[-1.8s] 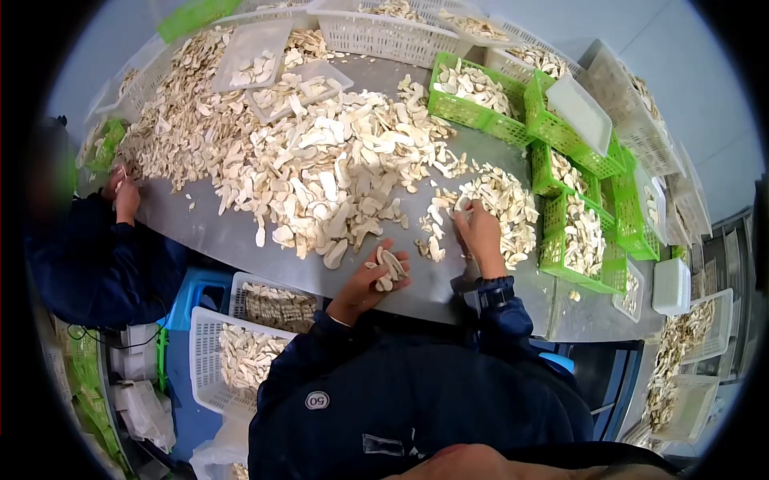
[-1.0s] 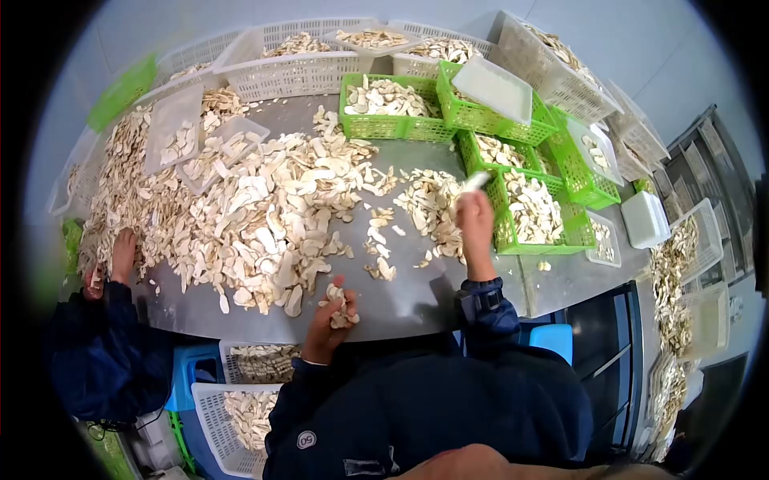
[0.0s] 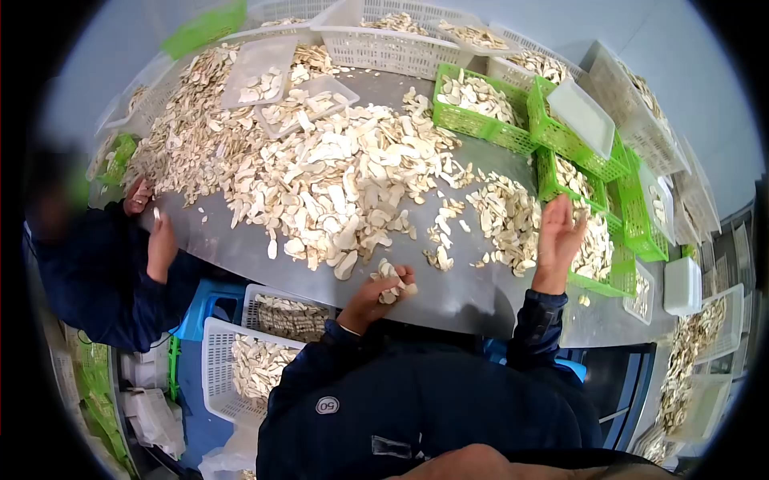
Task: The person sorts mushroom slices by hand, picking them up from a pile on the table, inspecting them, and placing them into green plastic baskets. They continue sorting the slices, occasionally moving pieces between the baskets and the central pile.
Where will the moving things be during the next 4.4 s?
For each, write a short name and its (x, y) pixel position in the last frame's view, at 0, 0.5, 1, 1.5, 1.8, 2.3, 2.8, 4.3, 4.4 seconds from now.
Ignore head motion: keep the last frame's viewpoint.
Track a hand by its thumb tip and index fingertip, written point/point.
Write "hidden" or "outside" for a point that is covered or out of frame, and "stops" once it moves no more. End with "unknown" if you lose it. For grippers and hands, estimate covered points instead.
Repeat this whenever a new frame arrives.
handful of mushroom slices: (393, 283) (386, 279) (377, 277) (376, 276) (380, 277) stops
small mushroom slice: hidden hidden hidden (416, 224) (415, 244) hidden hidden hidden hidden
left hand: (393, 280)/(401, 272) (386, 275)/(393, 263) (379, 274)/(388, 258) (382, 275)/(390, 262) (388, 275)/(395, 255) (388, 274)/(399, 260) stops
right hand: (580, 207)/(567, 195) (397, 205)/(396, 192) (433, 216)/(439, 218) (426, 229)/(425, 218) (425, 239)/(423, 235) (410, 265)/(402, 248) (410, 268)/(402, 255) (410, 251)/(408, 228) (412, 248)/(410, 228)

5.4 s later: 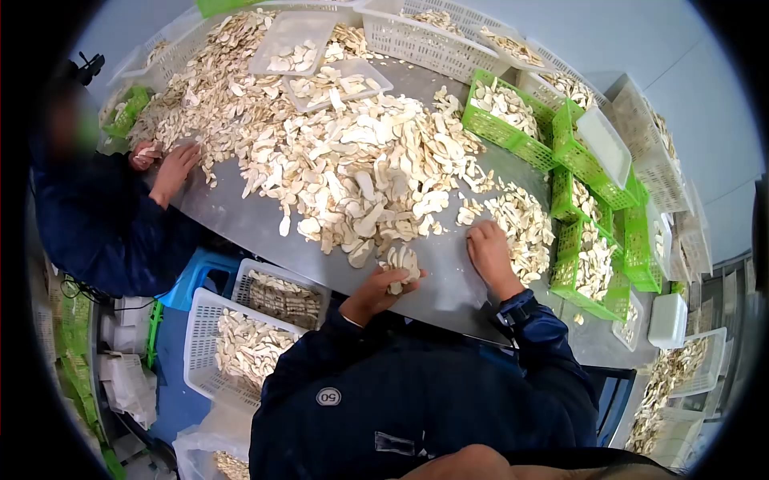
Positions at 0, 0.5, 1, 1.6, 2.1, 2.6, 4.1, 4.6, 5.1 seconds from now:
thin mushroom slice: hidden (440, 260) (409, 263) (411, 260) (410, 260) hidden hidden hidden hidden
left hand: (405, 271)/(414, 260) (411, 274)/(420, 265) (406, 269)/(413, 248) (408, 269)/(418, 252) (406, 269)/(416, 253) (407, 275)/(416, 253) (402, 270)/(410, 250) stops
right hand: (470, 241)/(470, 231) (449, 255)/(447, 256) (467, 213)/(465, 204) (460, 225)/(460, 220) (450, 240)/(447, 235) (441, 216)/(440, 208) (447, 226)/(446, 216) (426, 221)/(418, 209) (446, 231)/(445, 227)

